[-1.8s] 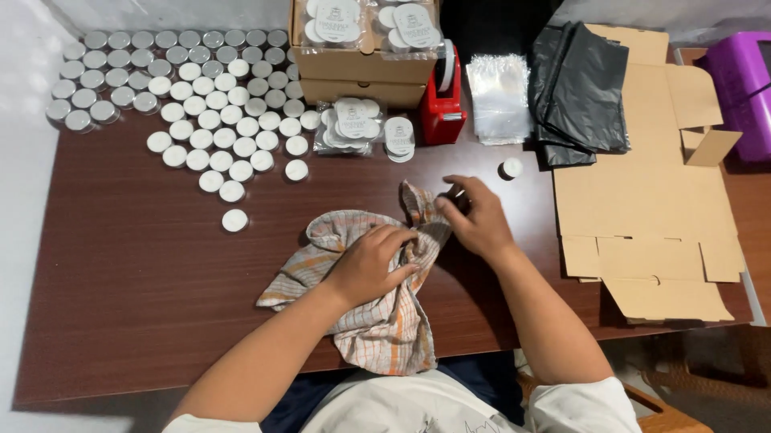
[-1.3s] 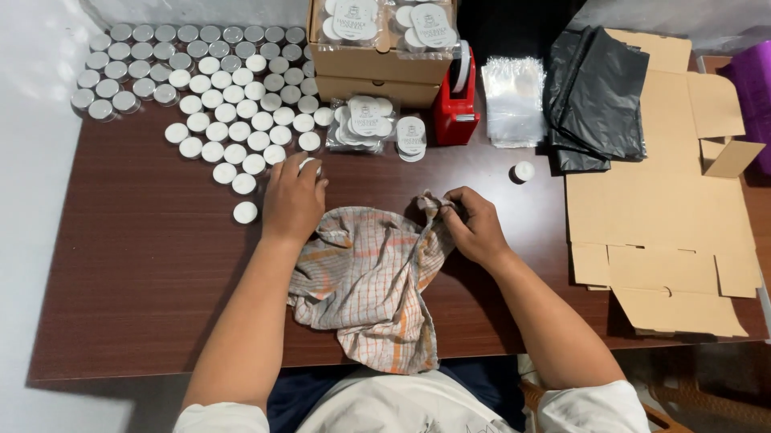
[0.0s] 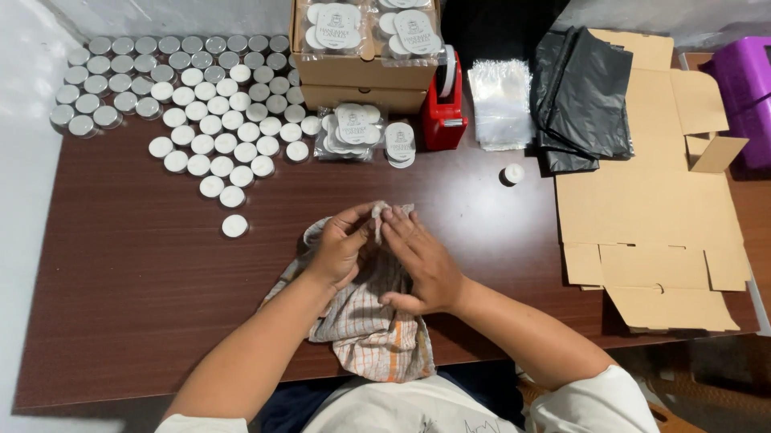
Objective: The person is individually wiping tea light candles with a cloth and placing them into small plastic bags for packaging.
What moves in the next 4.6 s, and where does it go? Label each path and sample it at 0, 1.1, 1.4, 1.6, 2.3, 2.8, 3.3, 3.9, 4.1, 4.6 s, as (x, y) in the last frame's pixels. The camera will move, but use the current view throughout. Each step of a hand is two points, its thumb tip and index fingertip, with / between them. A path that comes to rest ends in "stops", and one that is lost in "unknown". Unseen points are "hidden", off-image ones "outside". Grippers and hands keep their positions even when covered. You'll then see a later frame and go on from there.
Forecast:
white tea light candle: (371, 224) (377, 233) (381, 237) (382, 231) (384, 226) (388, 223) (377, 226) (363, 235) (367, 241) (367, 244)
left hand: (380, 217)/(381, 208) (391, 229)/(391, 229) (407, 244)/(407, 232) (411, 248)/(403, 239) (386, 225)/(387, 214) (385, 226)/(388, 213) (375, 211)/(385, 214) (352, 207)/(374, 221) (356, 214)/(382, 231) (356, 202)/(374, 235)
right hand: (377, 303)/(379, 226) (378, 293)/(383, 224) (394, 292)/(384, 248) (400, 283)/(385, 243) (389, 278)/(388, 216) (386, 264)/(392, 204) (379, 291)/(382, 224) (369, 301)/(365, 240) (364, 299)/(361, 237) (374, 288)/(370, 234)

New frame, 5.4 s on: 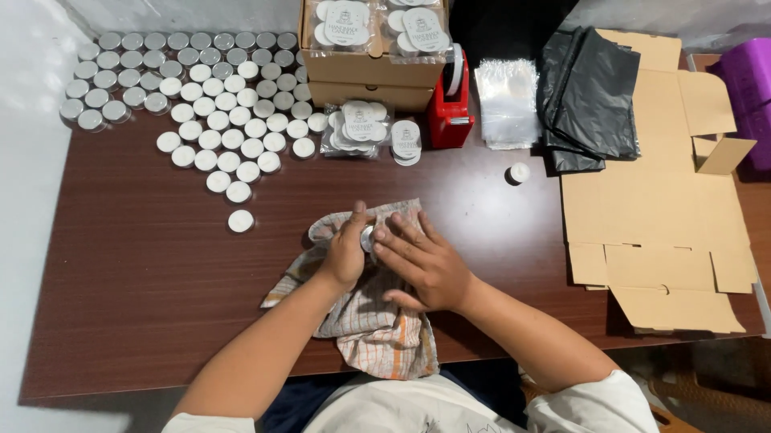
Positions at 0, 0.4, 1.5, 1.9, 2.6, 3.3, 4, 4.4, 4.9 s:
white tea light candle: (369, 238) (374, 241) (367, 238) (380, 245) (377, 218) (383, 222) (388, 223) stops
left hand: (358, 202)/(381, 230) (357, 205)/(382, 239) (345, 201)/(370, 236) (377, 202)/(397, 218) (393, 230)/(377, 205) (397, 226)/(386, 208) (402, 236)/(389, 209) (406, 249)/(383, 215) (405, 256)/(380, 215)
right hand: (381, 299)/(371, 247) (380, 280)/(378, 225) (379, 292)/(373, 241) (381, 284)/(379, 227) (386, 291)/(386, 223) (387, 273)/(391, 206) (402, 264)/(396, 219) (411, 271)/(397, 231) (417, 275)/(397, 242)

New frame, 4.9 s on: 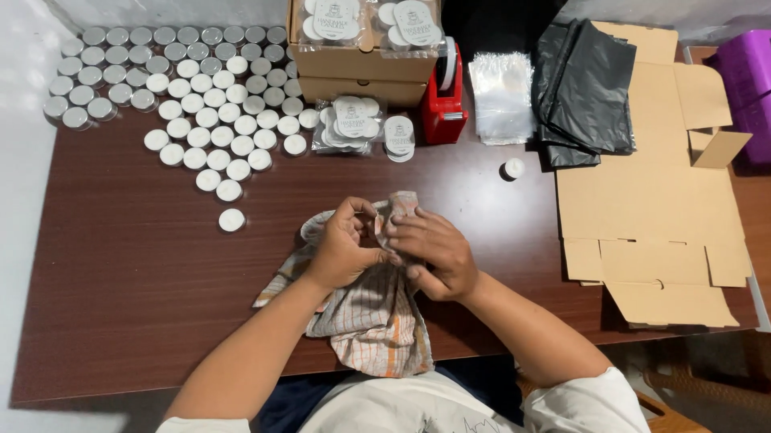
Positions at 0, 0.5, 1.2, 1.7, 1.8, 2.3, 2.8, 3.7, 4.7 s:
left hand: (398, 254)/(373, 212) (387, 234)/(370, 204) (371, 220)/(369, 190) (374, 222)/(371, 193) (385, 233)/(380, 208) (366, 222)/(369, 212) (378, 221)/(371, 214) (375, 223)/(372, 214) (371, 214)/(368, 210)
right hand: (409, 274)/(389, 241) (391, 276)/(381, 226) (382, 266)/(380, 210) (384, 272)/(382, 218) (381, 272)/(382, 212) (383, 277)/(383, 220) (381, 290)/(377, 228) (379, 291)/(376, 228) (380, 280)/(382, 216)

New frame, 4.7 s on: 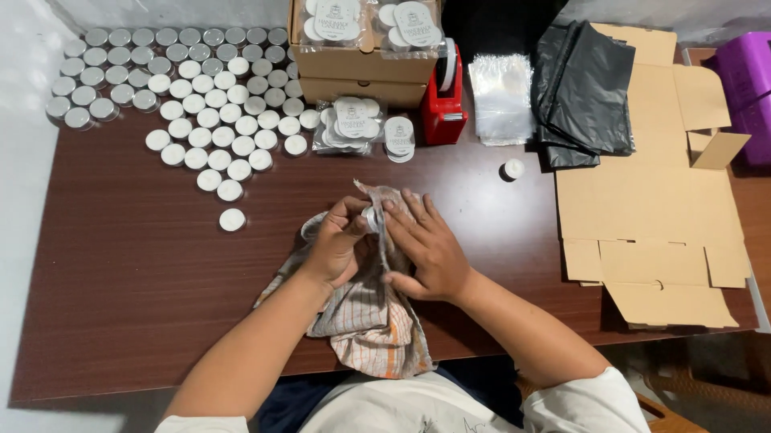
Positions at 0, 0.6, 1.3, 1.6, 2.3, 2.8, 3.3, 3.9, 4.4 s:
white tea light candle: (370, 220) (369, 218) (364, 222) (371, 218) (399, 228) (485, 166) stops
left hand: (370, 214)/(366, 210) (367, 216)/(369, 209) (361, 211)/(367, 208) (358, 206)/(375, 202) (406, 241)/(396, 215) (416, 258)/(407, 235) (386, 245)/(385, 239) (239, 231)/(219, 224) (247, 228)/(224, 222)
right hand: (379, 280)/(380, 215) (384, 280)/(382, 215) (373, 290)/(370, 231) (425, 235)/(416, 207) (393, 245)/(395, 222) (482, 174)/(489, 166) (400, 233)/(402, 213) (431, 207)/(428, 197) (420, 208)/(417, 188)

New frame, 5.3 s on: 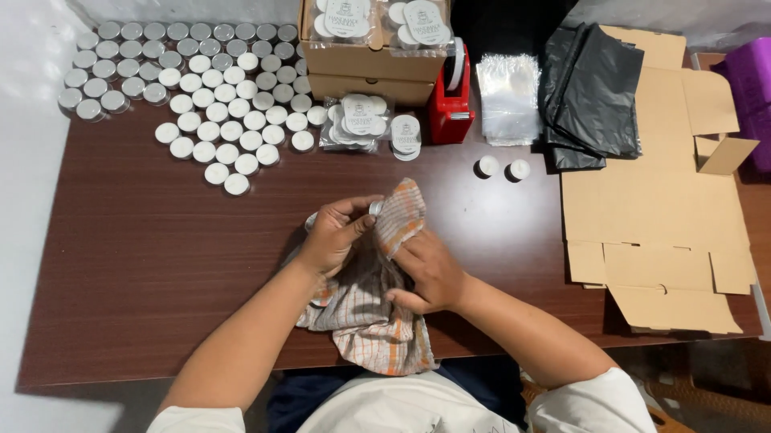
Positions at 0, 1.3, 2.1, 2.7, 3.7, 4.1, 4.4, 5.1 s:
white tea light candle: (376, 208) (385, 217) (404, 222) (407, 223) (407, 229) (401, 226) (377, 212) (380, 233)
left hand: (378, 213)/(381, 197) (390, 233)/(381, 203) (402, 241)/(407, 222) (402, 242)/(407, 219) (402, 240)/(408, 220) (404, 237)/(407, 216) (360, 200)/(384, 195) (371, 211)/(388, 223)
right hand: (385, 296)/(378, 244) (406, 231)/(396, 220) (408, 220)/(390, 217) (409, 225)/(396, 217) (402, 228)/(396, 221) (402, 225)/(407, 225) (452, 199)/(438, 209) (384, 249)/(377, 244)

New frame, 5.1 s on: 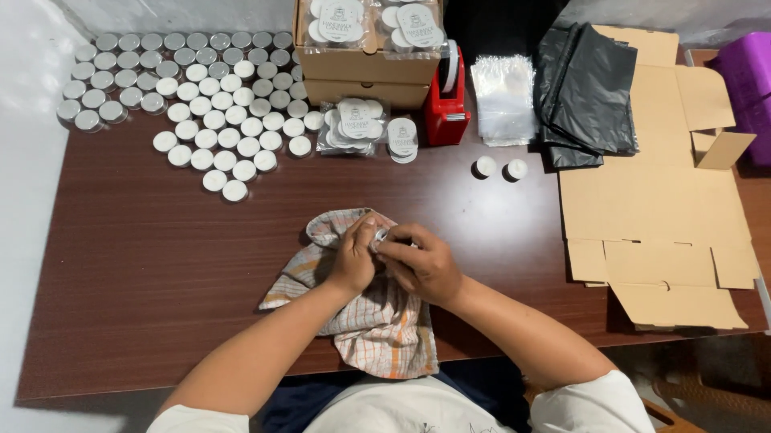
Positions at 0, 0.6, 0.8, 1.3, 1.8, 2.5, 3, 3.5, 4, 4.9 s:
white tea light candle: (379, 237) (381, 244) (381, 243) (379, 238) (377, 241) (374, 238) (376, 246) (374, 242) (373, 232) (357, 227)
left hand: (370, 216)/(387, 227) (374, 220)/(387, 238) (371, 220)/(384, 239) (367, 216)/(384, 234) (367, 216)/(382, 229) (366, 218)/(380, 231) (379, 220)/(390, 235) (381, 220)/(389, 240) (370, 213)/(382, 231) (357, 209)/(372, 214)
right hand: (384, 254)/(376, 248) (394, 236)/(387, 233) (389, 243)/(383, 240) (384, 246)/(379, 243) (391, 240)/(386, 236) (382, 252)/(378, 252) (388, 242)/(377, 241) (390, 242)/(382, 238) (381, 259)/(368, 247) (360, 294)/(356, 237)

